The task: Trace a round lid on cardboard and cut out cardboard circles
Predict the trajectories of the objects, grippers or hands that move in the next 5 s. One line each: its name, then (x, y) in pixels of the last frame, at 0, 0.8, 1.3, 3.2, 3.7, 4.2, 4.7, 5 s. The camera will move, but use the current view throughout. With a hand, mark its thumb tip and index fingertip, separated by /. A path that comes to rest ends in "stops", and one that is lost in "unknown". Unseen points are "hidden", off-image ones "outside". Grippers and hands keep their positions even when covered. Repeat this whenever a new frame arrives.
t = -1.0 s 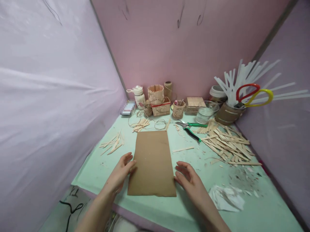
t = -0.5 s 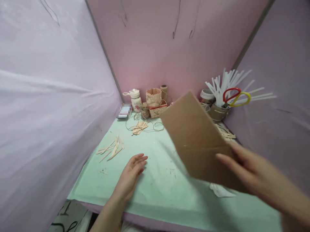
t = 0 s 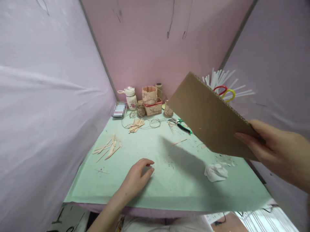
brown cardboard sheet: (213, 121) (197, 166) hidden (168, 163) stops
round pale gold lid: (164, 106) (164, 106) (164, 106) hidden hidden hidden (168, 121) (166, 142)
left hand: (152, 168)/(154, 165) (128, 156)/(129, 152) (132, 140)/(138, 141) (160, 146)/(165, 144) (160, 145)/(164, 144) (160, 145)/(165, 144) (153, 137)/(155, 133) (156, 136)/(155, 131)
right hand: (235, 134)/(250, 142) (216, 151)/(217, 154) unknown

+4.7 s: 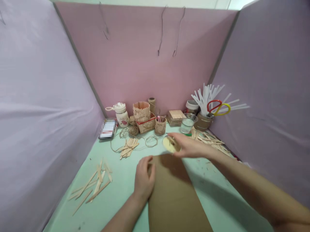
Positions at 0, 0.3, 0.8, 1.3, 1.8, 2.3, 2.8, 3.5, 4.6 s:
round pale gold lid: (170, 144) (171, 174) (173, 177) (170, 179) (168, 178) (169, 176) (177, 190) (177, 193) (177, 195)
small wooden pen holder: (160, 126) (160, 126) (160, 126) (160, 126) (168, 123) stops
left hand: (153, 164)/(154, 158) (156, 163)/(154, 155) (173, 190)/(168, 158) (172, 191)/(168, 161) (171, 190)/(166, 160) (171, 191)/(166, 157) (175, 206)/(178, 176) (175, 210)/(180, 178) (175, 212)/(180, 184)
right hand: (174, 150)/(167, 135) (173, 183)/(167, 161) (172, 186)/(169, 162) (167, 135)/(166, 126) (172, 122)/(170, 119) (182, 136)/(181, 133) (197, 141)/(196, 142) (218, 122)/(215, 123) (172, 116)/(172, 113)

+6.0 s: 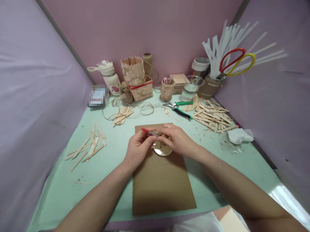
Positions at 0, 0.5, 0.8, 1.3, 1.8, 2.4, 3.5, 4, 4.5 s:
brown cardboard sheet: (160, 164) (160, 164) (160, 164) (160, 147) (158, 140) stops
round pale gold lid: (163, 146) (164, 148) (163, 158) (164, 156) (164, 158) (163, 158) (167, 161) (173, 160) (174, 158)
red and grey pen: (151, 133) (177, 123) (174, 127) (159, 123) (199, 133) (193, 139) (188, 140) (189, 137) (189, 136)
left hand: (157, 136)/(155, 128) (165, 158)/(167, 134) (165, 173)/(168, 144) (167, 168)/(165, 150) (168, 174)/(163, 146) (168, 181)/(163, 143) (166, 177)/(173, 160) (173, 176)/(177, 158) (173, 172)/(179, 158)
right hand: (158, 135)/(159, 138) (166, 122)/(164, 126) (165, 125)/(160, 124) (156, 125)/(153, 120) (191, 128)/(181, 128) (179, 140)/(176, 140) (178, 138)/(172, 140) (180, 135)/(174, 139) (180, 134)/(175, 138)

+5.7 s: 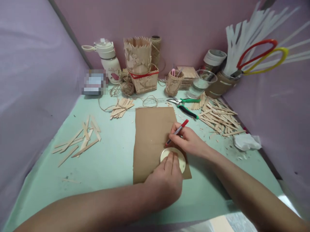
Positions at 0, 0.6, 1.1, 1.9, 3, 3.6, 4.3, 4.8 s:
red and grey pen: (177, 131) (175, 133) (173, 133) (200, 147) (195, 203) (179, 207) (181, 149) (146, 165)
left hand: (181, 174)/(178, 161) (181, 175)/(179, 162) (181, 175)/(179, 160) (174, 173)/(178, 159) (171, 167)/(177, 160) (171, 167)/(176, 161) (190, 182)/(183, 158) (197, 183)/(182, 161)
right hand: (169, 136)/(173, 138) (167, 137)/(171, 139) (167, 138)/(170, 139) (189, 145)/(192, 151) (191, 189)/(190, 200) (176, 191)/(174, 202) (172, 157)/(171, 158) (149, 170)/(152, 177)

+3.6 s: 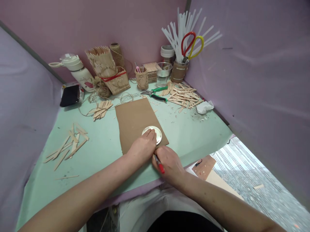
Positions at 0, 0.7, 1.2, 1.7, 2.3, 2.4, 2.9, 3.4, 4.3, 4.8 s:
red and grey pen: (159, 163) (144, 118) (127, 142) (130, 144) (130, 144) (129, 140) (132, 126) (147, 114) (171, 168) (160, 171)
left hand: (151, 141)/(155, 137) (166, 146)/(159, 132) (171, 145)/(159, 135) (169, 147)/(165, 142) (169, 146)/(164, 142) (170, 145)/(161, 137) (171, 144)/(158, 133) (170, 145)/(158, 133) (154, 143)/(157, 139) (151, 145)/(158, 138)
right hand: (155, 154)/(155, 162) (140, 127)/(140, 127) (130, 146)/(133, 148) (134, 148)/(139, 148) (133, 147)/(139, 148) (132, 144)/(137, 145) (131, 132)/(136, 132) (143, 119)/(150, 121) (164, 164)/(162, 167) (159, 163)/(152, 162)

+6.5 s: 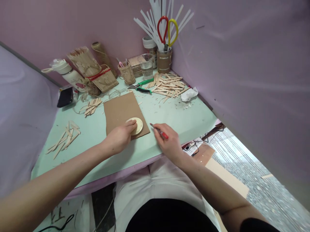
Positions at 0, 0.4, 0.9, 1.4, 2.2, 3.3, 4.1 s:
round pale gold lid: (134, 126) (135, 125) (105, 114) (97, 120) (112, 126) (115, 120) (117, 121)
red and grey pen: (159, 131) (162, 124) (161, 124) (158, 123) (140, 133) stops
left hand: (131, 132)/(138, 128) (137, 131)/(137, 126) (115, 120)/(103, 104) (101, 123)/(87, 111) (116, 133)/(105, 114) (120, 128)/(109, 111) (113, 125)/(120, 117)
right hand: (155, 130)/(151, 128) (158, 123)/(154, 119) (156, 125)/(153, 122) (153, 125)/(150, 122) (136, 138)/(131, 133) stops

